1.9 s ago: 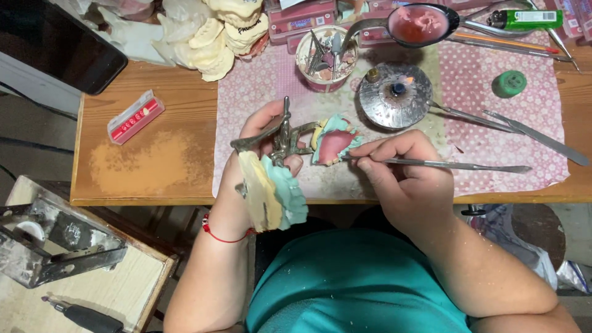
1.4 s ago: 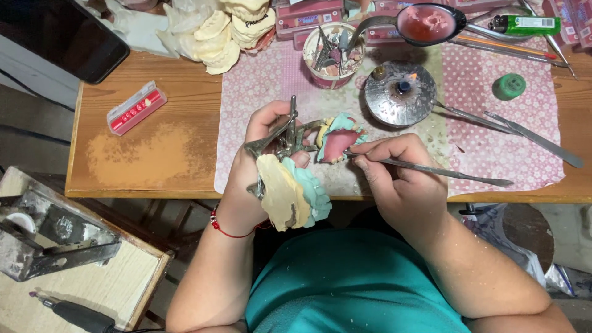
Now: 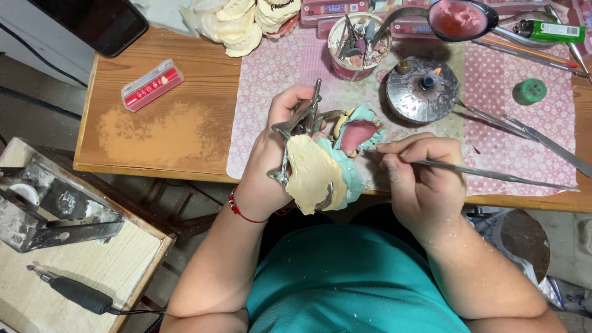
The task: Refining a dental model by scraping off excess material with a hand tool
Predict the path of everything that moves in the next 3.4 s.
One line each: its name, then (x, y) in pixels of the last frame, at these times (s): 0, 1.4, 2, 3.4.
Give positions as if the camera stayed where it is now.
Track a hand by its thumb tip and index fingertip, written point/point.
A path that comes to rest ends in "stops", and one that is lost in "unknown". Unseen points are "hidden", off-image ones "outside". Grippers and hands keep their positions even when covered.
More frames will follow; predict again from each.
slim double-ended metal wax carver: (470, 171) (435, 196) (436, 193) (426, 205)
left hand: (324, 135)/(312, 95) (279, 109)/(306, 89) (320, 137)/(307, 91) (325, 152)/(305, 100)
right hand: (394, 154)/(410, 158) (371, 169)/(385, 178) (370, 166)/(379, 174) (372, 168)/(387, 179)

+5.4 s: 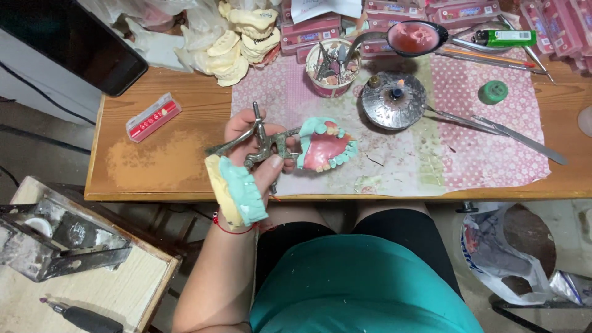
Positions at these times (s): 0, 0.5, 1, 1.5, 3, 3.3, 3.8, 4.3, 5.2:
slim double-ended metal wax carver: hidden hidden (583, 125) (554, 127) stops
translucent plastic bottle torch with nozzle: (586, 121) (586, 121) (586, 121) outside (396, 170) (386, 175) (414, 170) (400, 174) (584, 124)
left hand: (278, 157)/(257, 120) (279, 161)/(251, 117) (281, 162)/(253, 121) (282, 171)/(246, 125) (285, 169)/(246, 127) (283, 169)/(246, 128) (276, 165)/(249, 125) (276, 164)/(251, 125) (264, 163)/(251, 122)

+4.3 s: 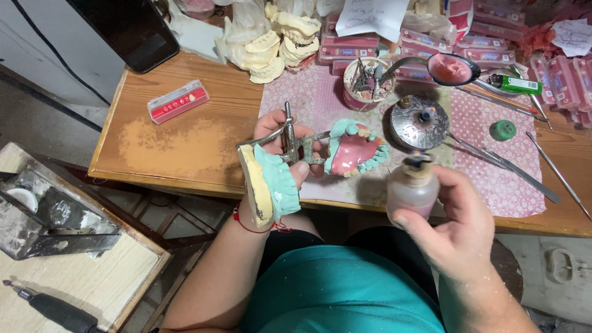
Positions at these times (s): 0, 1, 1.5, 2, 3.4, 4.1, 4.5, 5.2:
metal articulator with dental casts: (296, 155) (304, 159) (287, 153) (272, 151) (312, 129) (311, 129) (312, 132) (307, 140)
slim double-ended metal wax carver: (558, 174) (558, 174) (558, 174) (558, 174) hidden (550, 162) (585, 163) (511, 188)
translucent plastic bottle torch with nozzle: (412, 191) (575, 168) (583, 160) hidden outside outside hidden hidden
left hand: (306, 164)/(285, 122) (304, 160)/(290, 120) (283, 136)/(295, 111) (269, 131)/(277, 131) (334, 128)/(324, 106) (329, 129)/(311, 108) (331, 128)/(317, 107) (328, 135)/(302, 116)
right hand: (398, 214)/(426, 172) (589, 165)/(564, 175) outside (512, 178)/(508, 171) (526, 169)/(517, 162) (558, 184)/(564, 172) outside/(572, 160) (434, 201)/(453, 192)

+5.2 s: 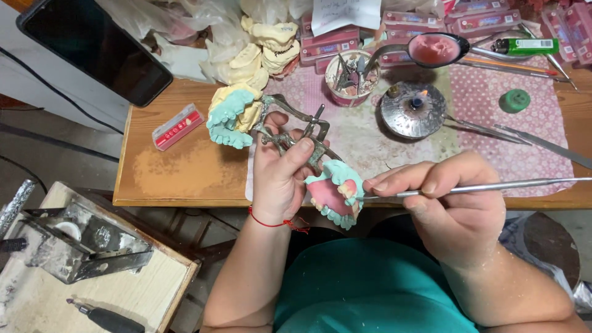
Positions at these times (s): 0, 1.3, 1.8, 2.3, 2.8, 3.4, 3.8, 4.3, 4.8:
metal articulator with dental casts: (291, 148) (291, 146) (289, 145) (284, 145) (272, 147) (266, 148) (260, 148) (256, 149) (251, 150)
slim double-ended metal wax carver: (476, 188) (511, 175) (530, 189) (532, 198) (529, 212) (504, 231) (484, 237) (469, 243) (457, 239)
left hand: (310, 141)/(285, 124) (306, 138)/(283, 126) (303, 141)/(284, 126) (299, 142)/(282, 125) (285, 139)/(287, 131) (275, 141)/(275, 129) (267, 142)/(279, 135) (259, 143)/(275, 136) (252, 145)/(271, 140)
right hand: (414, 202)/(435, 190) (401, 195)/(420, 190) (400, 203)/(416, 201) (397, 208)/(415, 205) (391, 212)/(410, 210) (378, 217)/(401, 219) (372, 216)/(393, 221) (366, 216)/(387, 222) (363, 213)/(382, 220)

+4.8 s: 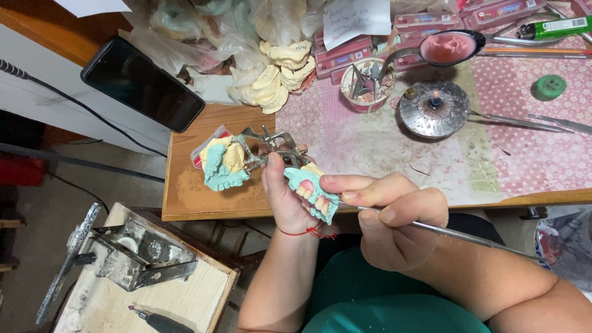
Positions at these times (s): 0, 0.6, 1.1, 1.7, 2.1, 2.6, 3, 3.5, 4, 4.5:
metal articulator with dental casts: (272, 162) (267, 165) (269, 165) (270, 166) (270, 166) (271, 167) (273, 165) (274, 163) (279, 160) (289, 160)
slim double-ended metal wax carver: (437, 230) (429, 228) (427, 198) (430, 202) (430, 210) (427, 217) (431, 195) (434, 203) (442, 185) (464, 157)
left hand: (272, 157)/(290, 151) (270, 157)/(284, 151) (281, 154)/(289, 148) (290, 154)/(276, 149) (290, 156)/(271, 152) (293, 154)/(273, 154) (292, 155)/(272, 154) (294, 153)/(274, 151) (297, 151)/(272, 152) (306, 150)/(274, 150)
right hand: (374, 214)/(391, 219) (367, 214)/(384, 221) (374, 207)/(396, 202) (378, 210)/(397, 206) (375, 214)/(397, 212) (376, 221)/(397, 217) (383, 207)/(406, 195) (381, 208)/(405, 202) (393, 192)/(416, 183) (405, 179)/(424, 169)

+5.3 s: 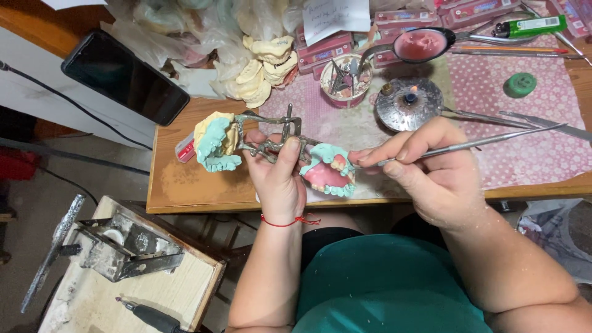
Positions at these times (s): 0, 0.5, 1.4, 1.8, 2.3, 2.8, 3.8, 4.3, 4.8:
metal articulator with dental casts: (278, 148) (261, 150) (255, 148) (249, 145) (251, 140) (253, 137) (274, 168) (281, 204) (309, 195)
slim double-ended metal wax carver: (458, 147) (467, 135) (565, 77) (573, 87) stops
left hand: (294, 142)/(265, 139) (270, 142)/(252, 140) (255, 149)/(250, 140) (248, 151)/(243, 140) (245, 145)/(241, 135) (260, 146)/(238, 122) (296, 180)/(263, 139) (327, 214)/(252, 199) (283, 214)/(271, 175)
right hand: (392, 163)/(409, 156) (412, 144)/(427, 140) outside (378, 208)/(384, 162) (330, 208)/(324, 196) (547, 233)/(520, 216) (430, 262)/(416, 254) (325, 190)/(301, 196) (337, 160)/(314, 186)

